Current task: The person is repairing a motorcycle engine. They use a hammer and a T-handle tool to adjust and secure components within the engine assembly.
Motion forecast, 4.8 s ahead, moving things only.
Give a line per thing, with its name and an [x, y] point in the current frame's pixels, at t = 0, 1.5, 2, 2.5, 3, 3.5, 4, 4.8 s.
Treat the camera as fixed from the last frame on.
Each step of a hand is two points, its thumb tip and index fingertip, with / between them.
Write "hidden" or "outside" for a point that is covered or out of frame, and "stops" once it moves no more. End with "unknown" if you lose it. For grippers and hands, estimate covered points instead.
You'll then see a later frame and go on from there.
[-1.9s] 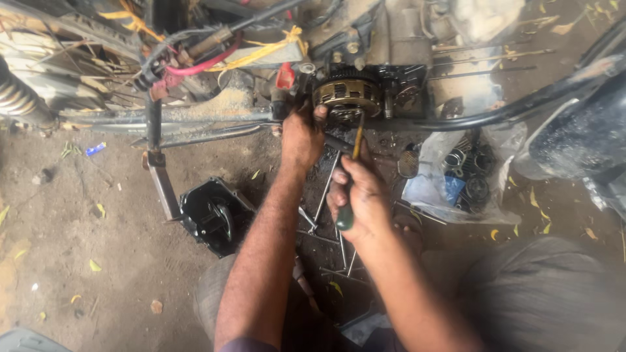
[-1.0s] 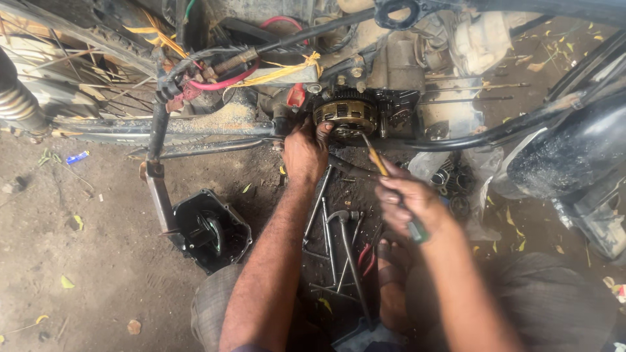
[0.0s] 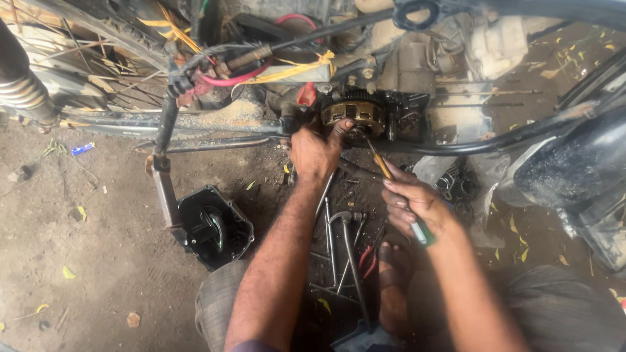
green-handled screwdriver with yellow shaft: [395, 186] [358, 188] [342, 179] [351, 191] [397, 194] [375, 191] [377, 189] [371, 190]
left hand: [353, 122]/[332, 130] [344, 122]/[334, 126] [349, 125]/[337, 125] [344, 119]/[331, 108] [344, 117]/[332, 112] [346, 121]/[337, 115] [347, 120]/[337, 117] [343, 124]/[333, 119]
right hand: [383, 183]/[371, 158] [349, 183]/[357, 154] [335, 176]/[356, 151] [344, 191]/[354, 163] [394, 181]/[382, 163] [376, 171]/[366, 155] [379, 164]/[367, 153] [370, 167]/[365, 155]

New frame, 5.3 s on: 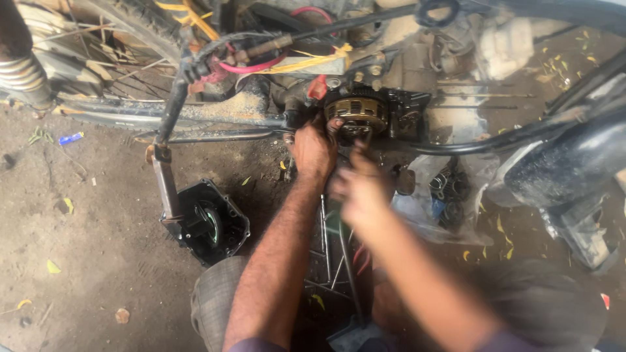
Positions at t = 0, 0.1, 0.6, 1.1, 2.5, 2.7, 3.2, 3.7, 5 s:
green-handled screwdriver with yellow shaft: [350, 176] [353, 174] [349, 177] [375, 222] [363, 269] [370, 269] [370, 269] [364, 255] [316, 277]
metal claw hammer: [347, 254] [347, 254] [347, 254] [347, 254] [347, 254] [347, 254] [347, 254] [347, 254] [357, 230]
left hand: [340, 118]/[331, 115] [341, 114]/[331, 112] [343, 113]/[332, 112] [339, 110]/[325, 109] [333, 123]/[309, 116] [335, 125]/[310, 119] [340, 130]/[314, 110] [336, 127]/[320, 111] [331, 118]/[327, 105]
right hand: [359, 144]/[354, 137] [357, 151]/[352, 142] [359, 153]/[360, 142] [361, 181]/[350, 177] [358, 272]/[352, 267] [360, 262]/[355, 262] [361, 268]/[359, 269] [356, 254]/[355, 254] [346, 256]/[356, 249]

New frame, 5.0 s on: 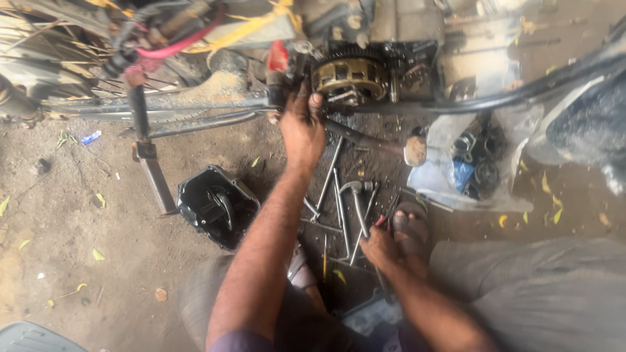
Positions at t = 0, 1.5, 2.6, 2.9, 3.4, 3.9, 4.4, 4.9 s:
metal claw hammer: [361, 217] [405, 191] [424, 197] [436, 190] [436, 185] [438, 185] [584, 279] [484, 222]
thick steel T-handle socket wrench: [342, 212] [342, 212] [336, 205] [337, 204] [336, 202] [338, 208] [294, 224] [306, 238]
left hand: [314, 95]/[312, 79] [350, 242]/[349, 241] [347, 238]/[348, 232] [343, 239]/[347, 232] [348, 233]/[347, 228] [332, 235]/[330, 226] [300, 232]/[297, 233] [327, 241]/[323, 250]
right hand: [360, 240]/[370, 232] [397, 214]/[402, 219] [419, 221]/[420, 219] [427, 226]/[428, 225] [426, 222]/[425, 213] [430, 216]/[423, 212] [526, 293]/[483, 258] [467, 255]/[448, 251]

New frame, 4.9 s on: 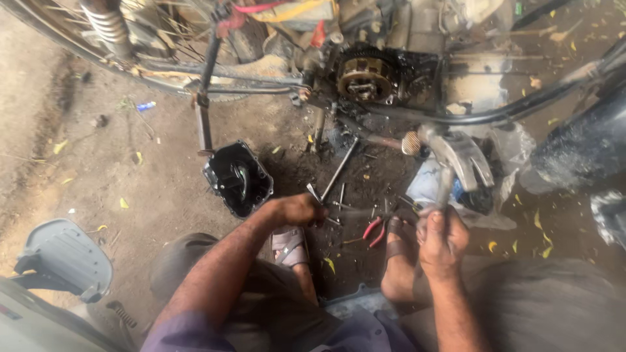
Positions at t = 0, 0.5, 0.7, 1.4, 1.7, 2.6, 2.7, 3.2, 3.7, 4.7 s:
metal claw hammer: [448, 178] [471, 242] [358, 197] [476, 102] [413, 87] [400, 57] [408, 123] [425, 102] [367, 61] [401, 153]
thick steel T-handle socket wrench: [308, 210] [292, 185] [282, 189] [251, 143] [249, 142] [247, 143] [240, 136] [256, 147] stops
left hand: [326, 214]/[321, 224] [303, 183]/[302, 196] [301, 182]/[297, 182] [291, 125]/[287, 130] [295, 126]/[289, 132] [285, 124]/[284, 129] [280, 116]/[279, 124] [298, 136]/[294, 140] [297, 131]/[294, 138] [297, 136]/[293, 145]
right hand: [436, 214]/[423, 217] [420, 234]/[407, 237] [378, 224]/[374, 236] [470, 148]/[484, 160] [421, 131]/[442, 137] [408, 94]/[431, 90] [421, 145]/[447, 140] [436, 147]/[449, 132] [383, 92]/[396, 59] [417, 177]/[432, 170]

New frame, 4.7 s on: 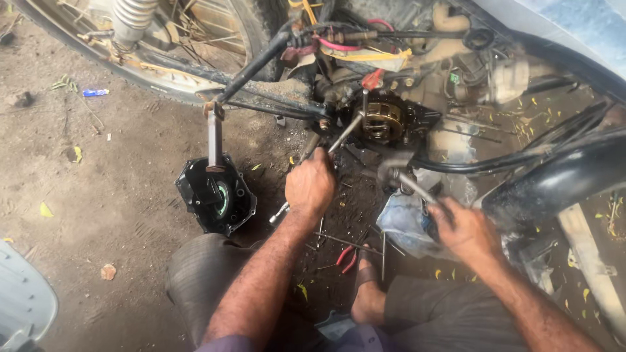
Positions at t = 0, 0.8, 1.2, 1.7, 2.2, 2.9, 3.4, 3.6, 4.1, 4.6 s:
metal claw hammer: [417, 189] [428, 103] [441, 136] [452, 167] [458, 102] [476, 126] [487, 139] [548, 162] [465, 203] [449, 183]
thick steel T-handle socket wrench: [317, 166] [324, 166] [324, 169] [332, 176] [330, 166] [331, 167] [335, 180] [352, 182] [366, 178] [369, 178]
left hand: [331, 157]/[321, 165] [337, 159]/[327, 165] [339, 161]/[329, 167] [341, 167]/[333, 175] [336, 155]/[330, 169] [338, 157]/[332, 167] [349, 173]/[342, 176] [361, 174]/[354, 174] [374, 169]/[366, 176] [378, 173]/[369, 180]
right hand: [433, 212]/[440, 207] [450, 138]/[452, 111] [462, 117]/[461, 73] [468, 195]/[474, 173] [480, 130]/[483, 98] [442, 99]/[438, 82] [489, 167]/[496, 149] [534, 197]/[528, 186] [457, 223]/[437, 223] [442, 202]/[429, 209]

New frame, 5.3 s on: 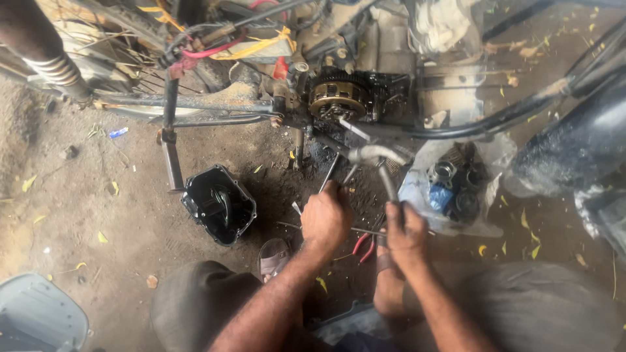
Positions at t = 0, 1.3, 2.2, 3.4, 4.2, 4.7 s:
metal claw hammer: [388, 184] [407, 177] [487, 210] [432, 130] [401, 185] [384, 214]
thick steel T-handle socket wrench: [335, 194] [347, 188] [346, 180] [341, 177] [343, 182] [349, 181]
left hand: [343, 189]/[339, 196] [349, 183]/[349, 187] [342, 187]/[346, 181] [343, 180]/[357, 186] [344, 177]/[356, 190] [347, 177]/[355, 184]
right hand: [390, 209]/[391, 218] [404, 208]/[404, 218] [440, 174]/[446, 176] [433, 167]/[455, 172] [495, 181]/[505, 187] [386, 225]/[403, 226]

